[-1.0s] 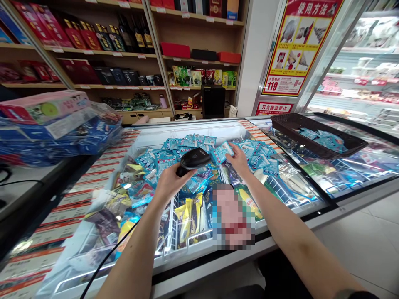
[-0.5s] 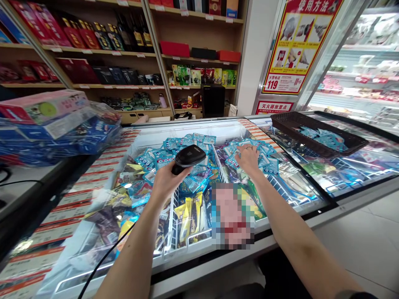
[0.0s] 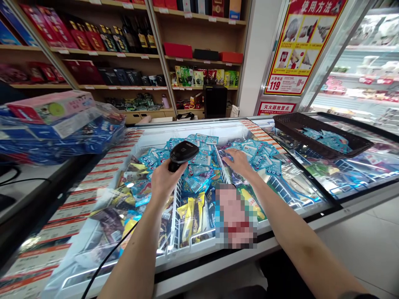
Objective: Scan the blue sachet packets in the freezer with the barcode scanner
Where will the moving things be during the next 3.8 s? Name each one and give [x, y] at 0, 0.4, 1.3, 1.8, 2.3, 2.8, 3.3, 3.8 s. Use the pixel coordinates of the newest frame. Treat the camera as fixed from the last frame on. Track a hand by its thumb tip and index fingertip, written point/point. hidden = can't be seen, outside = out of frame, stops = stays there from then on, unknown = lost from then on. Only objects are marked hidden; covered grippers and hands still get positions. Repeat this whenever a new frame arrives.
black barcode scanner: [183, 154] [183, 154] [184, 154] [194, 158] [196, 159] [197, 159] [197, 159] [190, 156]
blue sachet packet: hidden [210, 161] [217, 153] [219, 154] [219, 154] [219, 155] [219, 155] [249, 154]
left hand: [186, 165]/[179, 167] [186, 164]/[179, 165] [187, 166]/[181, 166] [197, 169]/[190, 170] [198, 171]/[191, 172] [199, 170]/[192, 173] [199, 171]/[192, 172] [192, 168]/[186, 168]
right hand: [224, 158]/[224, 152] [202, 166]/[209, 156] [217, 159]/[221, 148] [223, 157]/[223, 154] [224, 156]/[223, 154] [223, 157]/[222, 155] [224, 156]/[223, 151] [251, 150]/[249, 150]

